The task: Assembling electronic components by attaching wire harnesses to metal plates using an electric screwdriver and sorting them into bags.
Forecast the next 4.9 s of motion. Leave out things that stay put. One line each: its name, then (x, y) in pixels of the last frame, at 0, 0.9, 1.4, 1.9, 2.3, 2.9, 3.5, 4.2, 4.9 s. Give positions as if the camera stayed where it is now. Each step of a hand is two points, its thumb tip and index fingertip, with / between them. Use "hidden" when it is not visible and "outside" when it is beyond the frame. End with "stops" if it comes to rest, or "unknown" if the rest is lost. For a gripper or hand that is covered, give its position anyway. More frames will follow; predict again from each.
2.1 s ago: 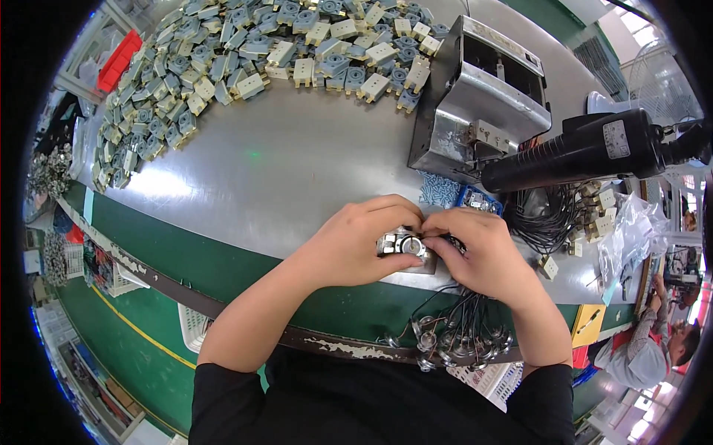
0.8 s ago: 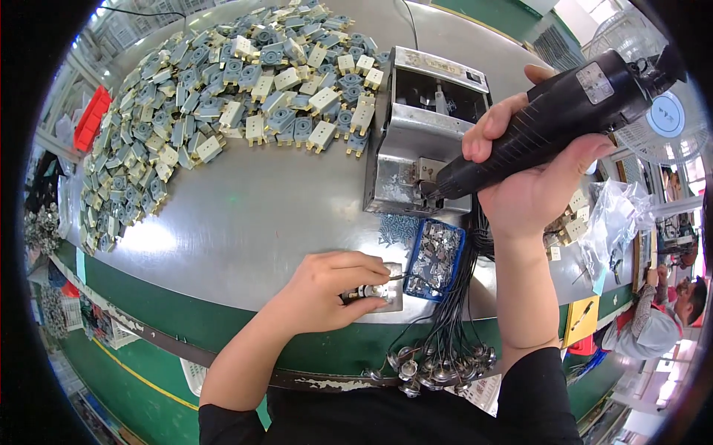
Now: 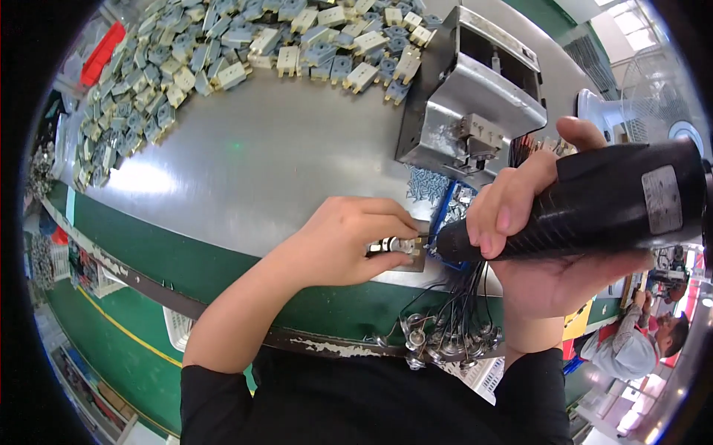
black electric screwdriver: (579, 204) (557, 260) (596, 214) (594, 132) (591, 128) (575, 199) (537, 199) (528, 240) (533, 152)
thermostat assembly with metal disc and black wire: (394, 245) (397, 245) (398, 243) (390, 247) (390, 246) (395, 244) (392, 244) (387, 243) (394, 268)
left hand: (404, 259)/(409, 238) (406, 262)/(410, 240) (406, 261)/(412, 239) (398, 261)/(405, 241) (396, 262)/(404, 239) (405, 262)/(405, 236) (405, 264)/(406, 237) (405, 261)/(405, 237) (402, 276)/(404, 261)
right hand: (671, 267)/(549, 96) (637, 326)/(542, 121) (678, 311)/(635, 85) (676, 182)/(591, 65) (674, 178)/(583, 62) (685, 278)/(547, 71) (618, 285)/(473, 90) (605, 326)/(449, 102) (601, 236)/(514, 96)

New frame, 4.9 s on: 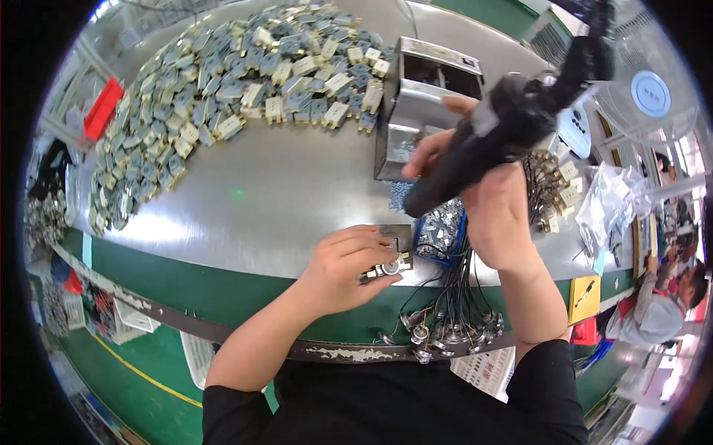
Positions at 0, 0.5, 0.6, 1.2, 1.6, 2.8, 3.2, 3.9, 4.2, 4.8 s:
black electric screwdriver: (479, 141) (512, 123) stops
thermostat assembly with metal disc and black wire: (387, 267) (388, 263) (389, 264) (468, 233) hidden hidden hidden hidden hidden hidden
round metal disc with black wire: hidden hidden hidden hidden hidden (395, 291) (351, 280) (408, 275) (426, 272) (425, 307)
left hand: (395, 274)/(393, 258) (395, 271)/(393, 253) (397, 272)/(393, 254) (428, 288)/(419, 238) (420, 322)/(427, 301) (420, 299)/(420, 278) (365, 288)/(359, 278) (408, 279)/(415, 260) (422, 280)/(434, 256) (423, 325)/(436, 295)
right hand: (515, 177)/(444, 100) (414, 289)/(404, 249) (411, 274)/(404, 241) (471, 229)/(497, 204) (556, 204)/(577, 197) (424, 266)/(435, 258) (404, 278)/(401, 271) (436, 267)/(435, 257) (453, 264)/(449, 259) (446, 302)/(454, 289)

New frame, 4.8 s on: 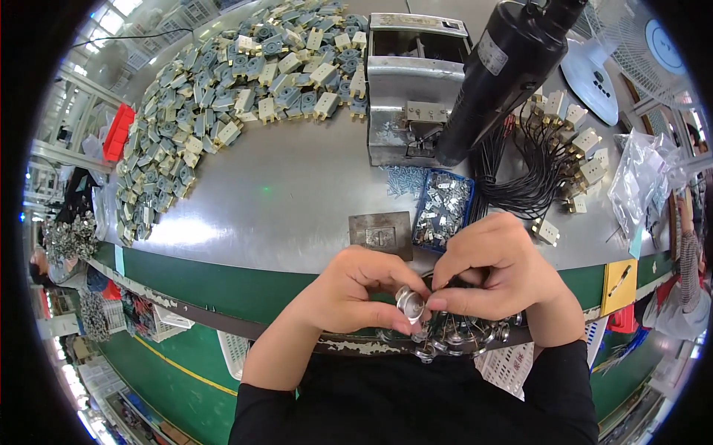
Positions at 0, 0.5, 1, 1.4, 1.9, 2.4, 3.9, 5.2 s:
round metal disc with black wire: (411, 305) (400, 287) (400, 266) (395, 236) (409, 269) (399, 248) (452, 253) (466, 280)
grey and cream switch block: hidden hidden hidden hidden hidden hidden (220, 210) (363, 259)
left hand: (412, 324)/(427, 291) (415, 319)/(394, 278) (388, 266)/(397, 259) (387, 233)/(392, 219) (411, 276)/(421, 271) (396, 249)/(408, 234) (227, 223)/(211, 211) (368, 280)/(379, 249)
right hand: (434, 301)/(443, 287) (418, 284)/(426, 276) (419, 264)/(415, 253) (430, 253)/(410, 222) (444, 280)/(419, 253) (437, 254)/(403, 219) (465, 215)/(470, 210) (468, 217)/(466, 208)

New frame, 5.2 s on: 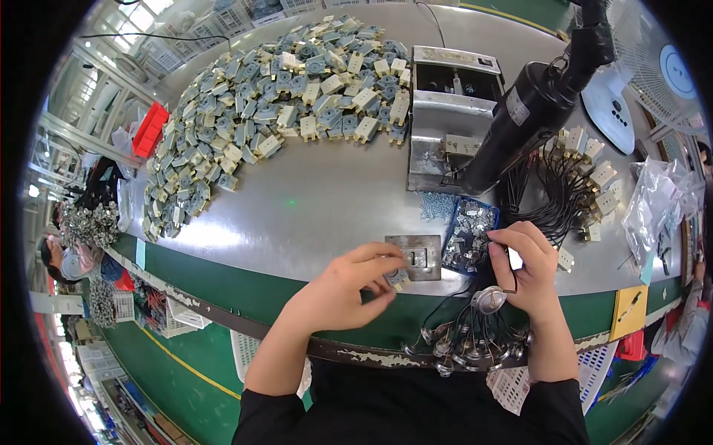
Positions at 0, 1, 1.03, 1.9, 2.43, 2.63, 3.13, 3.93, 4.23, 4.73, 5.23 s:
round metal disc with black wire: (488, 299) (482, 299) (483, 299) (457, 282) (467, 232) (465, 224) (416, 237) (419, 258) stops
grey and cream switch block: (396, 276) (415, 260) (415, 260) (415, 257) (410, 261) (412, 257) (412, 262) (404, 259) stops
left hand: (398, 296)/(412, 268) (357, 158)/(350, 146) (358, 152)/(350, 141) (413, 255)/(418, 242) (417, 270)/(417, 254) (419, 265)/(417, 248) (415, 254)/(417, 217) (420, 273)/(418, 251) stops
right hand: (493, 242)/(492, 234) (487, 250)/(485, 246) (488, 250)/(486, 247) (478, 292)/(473, 284) (481, 247)/(477, 238) (489, 241)/(478, 230) (446, 248)/(440, 237) (454, 266)/(439, 252) (453, 270)/(440, 253) (454, 258)/(437, 248) (457, 254)/(438, 239)

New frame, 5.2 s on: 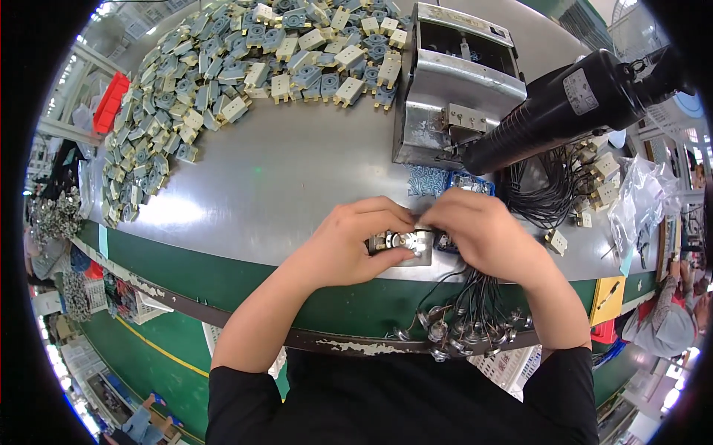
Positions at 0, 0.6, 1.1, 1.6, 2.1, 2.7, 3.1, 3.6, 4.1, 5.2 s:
black electric screwdriver: (554, 111) (554, 111) (554, 111) (554, 111) (556, 126) (576, 72) (567, 68) (550, 127) (515, 179) (511, 252)
right hand: (449, 238)/(430, 221) (429, 229)/(418, 213) (424, 234)/(413, 220) (425, 232)/(424, 217) (583, 164)/(532, 75) (654, 97)/(551, 16) (643, 96)/(537, 17) (663, 166)/(491, 31) (629, 246)/(452, 75) (555, 373)/(470, 200)

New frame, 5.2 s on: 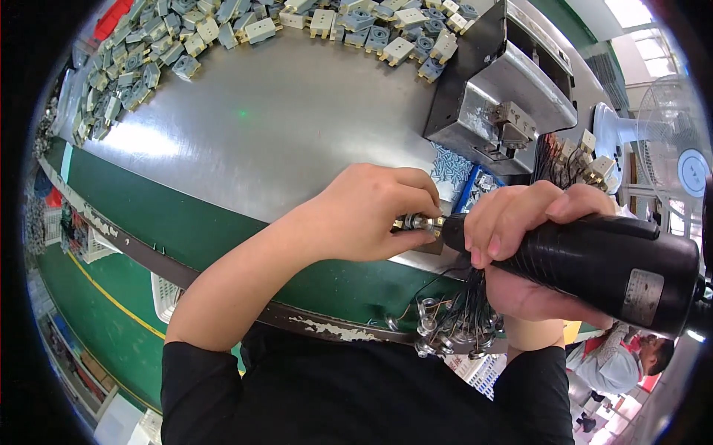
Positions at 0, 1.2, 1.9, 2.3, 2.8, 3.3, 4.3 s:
black electric screwdriver: (579, 258) (628, 121) (569, 170) (566, 182) (567, 227) (594, 167) (595, 151)
round metal disc with black wire: (421, 222) (417, 223) (417, 219) (416, 219) (414, 223) (435, 227) (433, 222)
left hand: (426, 238)/(428, 219) (417, 241)/(428, 217) (428, 238)/(429, 212) (425, 238)/(424, 213) (427, 242)/(430, 220) (433, 253)/(452, 220) (431, 238)/(429, 211)
right hand: (601, 370)/(566, 200) (679, 165)/(616, 71) (668, 240)/(539, 61) (645, 279)/(519, 82) (634, 290)/(526, 101) (644, 193)/(601, 106) (452, 232)/(450, 205)

